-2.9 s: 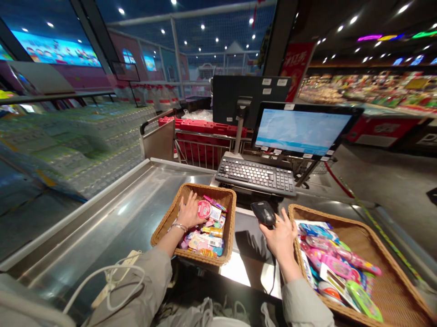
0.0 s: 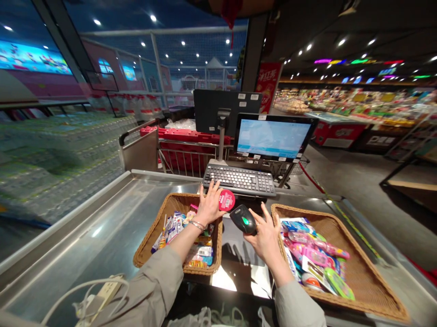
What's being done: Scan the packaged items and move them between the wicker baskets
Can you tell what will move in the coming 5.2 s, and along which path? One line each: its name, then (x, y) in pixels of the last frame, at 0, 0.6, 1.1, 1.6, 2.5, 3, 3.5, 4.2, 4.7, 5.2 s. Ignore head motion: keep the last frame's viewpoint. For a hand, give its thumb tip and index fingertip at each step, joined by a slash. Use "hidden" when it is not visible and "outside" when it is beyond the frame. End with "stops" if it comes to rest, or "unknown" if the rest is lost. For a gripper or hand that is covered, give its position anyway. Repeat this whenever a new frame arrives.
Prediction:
black handheld barcode scanner: (243, 220) (254, 217) (281, 221) (305, 229) (350, 256) (365, 268) (378, 278) (369, 269) (319, 232) (275, 213)
round pink candy container: (226, 201) (233, 201) (252, 203) (266, 209) (291, 228) (297, 237) (301, 244) (330, 254) stops
left hand: (228, 210)/(223, 189) (234, 210)/(231, 188) (252, 215)/(252, 190) (266, 221)/(268, 195) (291, 242)/(298, 214) (295, 247)/(309, 223) (294, 251)/(316, 232) (298, 231)/(308, 215) (265, 213)/(270, 198) (225, 208)/(226, 195)
right hand: (249, 230)/(245, 221) (257, 228)/(255, 223) (280, 230)/(281, 226) (300, 235)/(303, 234) (341, 258)/(345, 260) (355, 270)/(360, 272) (366, 278)/(376, 282) (357, 269)/(361, 273) (313, 236)/(317, 237) (271, 220)/(274, 219)

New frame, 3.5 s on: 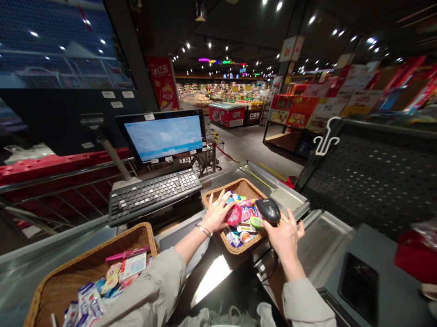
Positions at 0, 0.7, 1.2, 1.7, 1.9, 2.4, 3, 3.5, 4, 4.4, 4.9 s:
black handheld barcode scanner: (268, 211) (264, 208) (235, 203) (201, 208) (193, 213) (181, 223) (173, 230) (173, 232) (177, 229) (179, 229) (182, 229)
round pink candy container: (234, 215) (250, 209) stops
left hand: (229, 226)/(236, 202) (225, 210)/(226, 193) (196, 212)/(194, 197) (152, 237)/(148, 221) (130, 254)/(126, 238) (103, 286)/(100, 268) (108, 308)/(108, 287) (131, 322)/(124, 325) (133, 312)/(125, 316) (120, 296)/(114, 299) (122, 306)/(122, 294)
right hand: (264, 216)/(269, 213) (259, 214)/(263, 213) (231, 210)/(236, 207) (200, 217)/(204, 214) (192, 222)/(196, 218) (180, 232)/(184, 226) (173, 241)/(178, 234) (173, 242)/(178, 235) (177, 240)/(181, 233) (179, 239)/(183, 232) (181, 238)/(186, 231)

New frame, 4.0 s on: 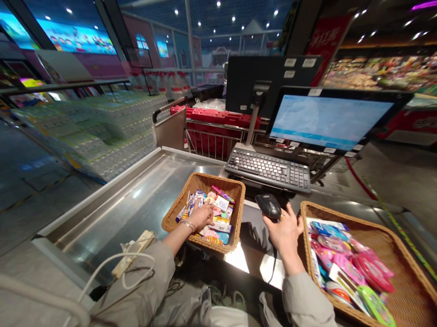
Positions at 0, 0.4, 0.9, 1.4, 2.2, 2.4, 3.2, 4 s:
slim white and purple candy stick pack: hidden hidden hidden (217, 207) (240, 189) (245, 188) (251, 186) (254, 186)
left hand: (214, 223)/(210, 221) (211, 208)/(209, 207) (209, 214)/(212, 209) (211, 211)/(212, 207) (228, 192)/(231, 189) (232, 190)/(236, 186) (239, 190)/(243, 186) (242, 189)/(247, 185)

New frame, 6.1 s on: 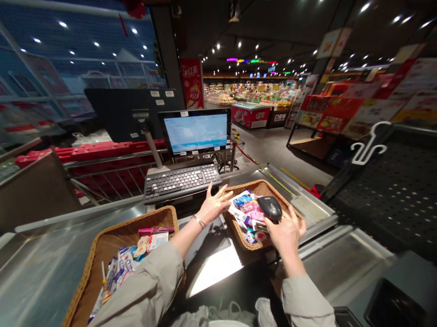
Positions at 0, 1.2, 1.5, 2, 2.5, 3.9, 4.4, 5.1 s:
black handheld barcode scanner: (270, 208) (291, 216) (273, 209) (241, 200) (218, 203) (204, 214) stops
left hand: (228, 208)/(232, 205) (240, 208)/(252, 203) (231, 209)/(238, 198) (200, 213)/(204, 200) (168, 226)/(172, 213) (144, 291)/(156, 269) (147, 290)/(153, 275) (150, 279)/(157, 274)
right hand: (265, 214)/(269, 214) (285, 222)/(288, 222) (269, 215)/(272, 216) (238, 207)/(243, 205) (216, 210)/(220, 209) (203, 221)/(207, 217) stops

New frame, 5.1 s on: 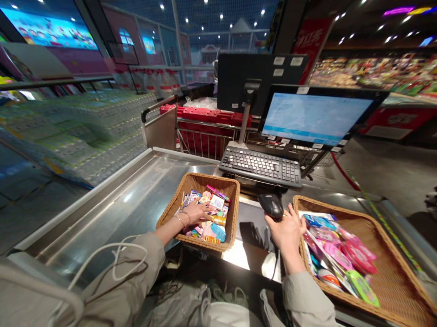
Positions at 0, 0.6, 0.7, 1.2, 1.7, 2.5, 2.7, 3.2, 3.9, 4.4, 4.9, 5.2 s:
black handheld barcode scanner: (271, 206) (271, 205) (271, 204) (274, 204) (275, 204) (277, 204) (276, 203) (275, 204) (272, 206) (272, 206) (273, 206) (284, 207)
small cream and pink wrapped candy: hidden (205, 199) (205, 198) (220, 195) (228, 187) (247, 184) (250, 185) (256, 186) (259, 186) (259, 186) (261, 185) (268, 186)
left hand: (206, 222)/(211, 222) (202, 212)/(204, 204) (204, 209)/(205, 200) (217, 199)/(217, 192) (224, 192)/(222, 185) (242, 189)/(239, 181) (245, 189)/(243, 181) (251, 190)/(249, 182) (253, 191)/(251, 183) (253, 190)/(252, 182) (256, 189)/(254, 182) (263, 191)/(261, 181)
right hand: (267, 213)/(271, 213) (268, 211)/(271, 210) (269, 211)/(272, 209) (272, 212)/(274, 210) (273, 212)/(276, 209) (275, 212)/(278, 206) (275, 212)/(276, 206) (274, 212)/(275, 206) (271, 215)/(272, 209) (271, 217)/(272, 210) (273, 217)/(274, 211) (283, 217)/(284, 211)

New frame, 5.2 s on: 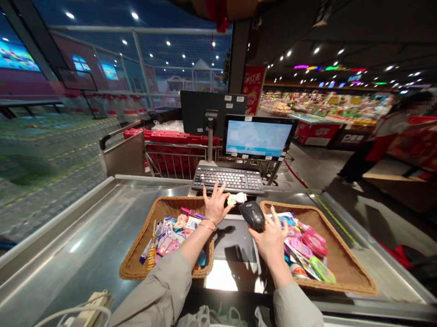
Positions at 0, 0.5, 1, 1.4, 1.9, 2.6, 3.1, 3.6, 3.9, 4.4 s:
black handheld barcode scanner: (252, 215) (276, 222) (313, 237) (332, 247) (351, 259) (333, 245) (291, 216) (254, 205) (245, 204) (244, 206)
small cream and pink wrapped candy: (237, 199) (258, 204) (276, 214) (286, 225) (295, 231) hidden hidden hidden hidden hidden
left hand: (233, 204)/(230, 195) (254, 209)/(251, 200) (271, 217)/(270, 207) (284, 228)/(284, 218) (295, 239)/(298, 231) (287, 232)/(287, 215) (253, 215)/(252, 200) (218, 214)/(214, 199) (199, 214)/(196, 200) (187, 219)/(188, 207)
right hand: (252, 224)/(252, 219) (273, 229)/(276, 225) (306, 241)/(311, 240) (324, 251)/(329, 252) (340, 262)/(346, 265) (323, 248)/(327, 251) (286, 222)/(289, 223) (252, 210)/(254, 212) (242, 210)/(245, 210) (241, 211)/(244, 210)

